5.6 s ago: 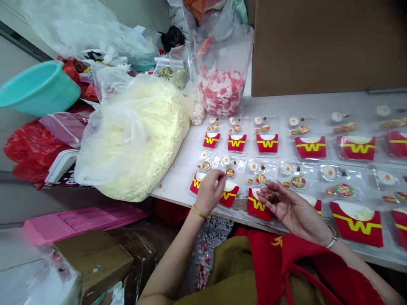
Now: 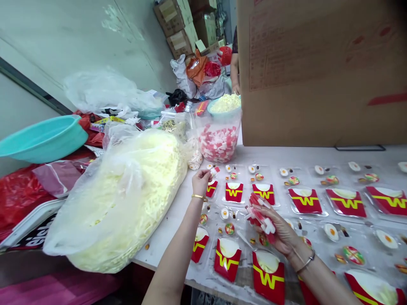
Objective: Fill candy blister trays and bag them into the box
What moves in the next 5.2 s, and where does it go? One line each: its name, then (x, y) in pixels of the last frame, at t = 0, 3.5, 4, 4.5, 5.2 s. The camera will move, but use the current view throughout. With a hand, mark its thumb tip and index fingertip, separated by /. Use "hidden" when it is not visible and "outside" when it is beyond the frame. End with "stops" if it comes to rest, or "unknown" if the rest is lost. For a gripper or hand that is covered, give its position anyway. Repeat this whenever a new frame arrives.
handful of red-and-white popsicle candies: (262, 217) hidden hidden hidden (282, 299)

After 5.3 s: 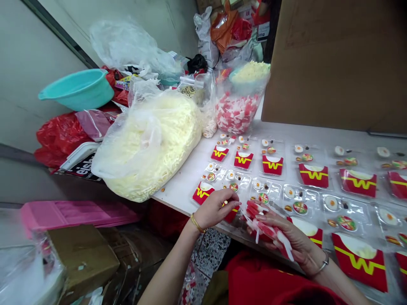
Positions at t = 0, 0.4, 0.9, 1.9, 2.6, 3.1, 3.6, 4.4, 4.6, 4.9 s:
handful of red-and-white popsicle candies: (266, 224) (262, 208) (269, 209) (296, 217) (302, 215) (302, 211) (309, 200) (315, 187) (318, 189) (323, 191)
red-and-white popsicle candy: hidden (238, 197) (222, 172) hidden hidden (224, 169) (224, 169) (224, 169) (224, 169) hidden
left hand: (239, 203)/(239, 205) (229, 190)/(228, 191) (216, 177)/(219, 176) (244, 178)/(242, 180) (244, 183)/(246, 183) (288, 194)/(288, 190) (257, 138)/(254, 141) (293, 157)/(297, 152) (318, 167)/(318, 169) (289, 133)/(285, 131)
right hand: (257, 217)/(252, 206) (258, 199)/(253, 194) (265, 198)/(261, 190) (293, 205)/(282, 194) (301, 202)/(289, 191) (303, 199)/(290, 190) (312, 190)/(297, 181) (320, 175)/(305, 169) (321, 176)/(307, 170) (324, 177)/(311, 169)

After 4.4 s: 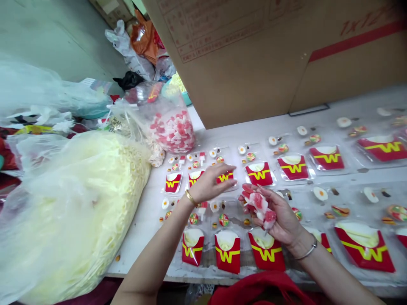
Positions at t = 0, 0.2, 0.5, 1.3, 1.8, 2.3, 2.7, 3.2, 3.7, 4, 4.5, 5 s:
handful of red-and-white popsicle candies: (258, 206) (261, 206) (266, 206) (268, 199) (284, 199) (296, 197) (304, 193) (339, 185) (351, 190) (359, 188) (383, 187) (405, 182)
red-and-white popsicle candy: hidden hidden hidden hidden (265, 149) (256, 139) (258, 142) (258, 142) (258, 142) (258, 142) hidden hidden
red-and-white popsicle candy: hidden hidden hidden hidden hidden hidden hidden (299, 133) (292, 132) (288, 132) stops
red-and-white popsicle candy: hidden hidden hidden hidden hidden hidden hidden hidden hidden hidden (334, 121) (317, 125)
left hand: (231, 178)/(234, 169) (249, 189)/(252, 187) (224, 149)/(220, 147) (239, 152)/(239, 148) (269, 155)/(270, 149) (257, 142)/(257, 136) (297, 174)/(300, 169) (307, 128)/(298, 135) (302, 136)/(293, 140) (334, 147)/(327, 148) (344, 118)/(344, 122) (324, 117)/(324, 116)
right hand: (257, 190)/(245, 186) (259, 190)/(247, 186) (262, 189)/(251, 183) (268, 183)/(257, 178) (282, 182)/(272, 178) (297, 181)/(283, 173) (305, 176)/(294, 170) (342, 170)/(329, 165) (358, 175)/(342, 166) (369, 170)/(349, 159) (397, 167)/(374, 162) outside/(397, 161)

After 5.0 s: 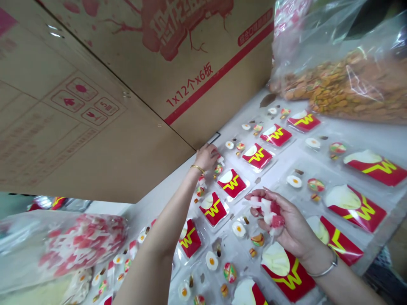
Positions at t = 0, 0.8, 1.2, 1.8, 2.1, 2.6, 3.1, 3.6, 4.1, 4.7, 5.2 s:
handful of red-and-white popsicle candies: (268, 214) (283, 202) (297, 197) (309, 185) (320, 188) (334, 178) (338, 179) (372, 174) (374, 177) outside outside
red-and-white popsicle candy: hidden hidden hidden (308, 165) (265, 107) (263, 110) (260, 113) stops
red-and-white popsicle candy: hidden hidden hidden hidden hidden hidden (343, 126) (314, 106) (297, 95) stops
red-and-white popsicle candy: hidden hidden hidden hidden hidden hidden hidden hidden (400, 138) (369, 118) (382, 116)
left hand: (217, 154)/(218, 152) (233, 134)/(233, 139) (246, 138)/(243, 143) (307, 158)/(297, 167) (266, 108)/(264, 113) (280, 117)/(278, 117) (340, 108)/(326, 117) (296, 99)/(290, 102) (390, 151)/(382, 147) (369, 118)/(359, 117) (352, 124)/(344, 119)
right hand: (265, 192)/(257, 193) (284, 180)/(276, 177) (298, 173)/(289, 170) (319, 157)/(302, 160) (331, 163)/(317, 165) (351, 155)/(338, 156) (351, 153)/(338, 154) (395, 147)/(358, 152) outside/(369, 142) outside outside

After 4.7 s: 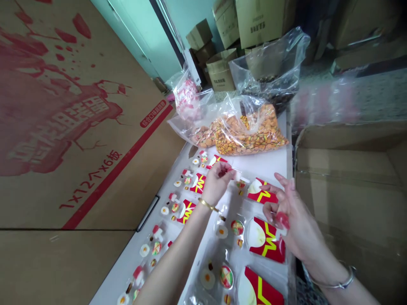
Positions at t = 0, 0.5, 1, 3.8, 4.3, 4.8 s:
left hand: (238, 173)/(234, 172) (238, 172)/(234, 168) (229, 231)/(229, 236) unknown
right hand: (286, 184)/(275, 175) (298, 181)/(280, 180) (285, 215)/(283, 199) unknown

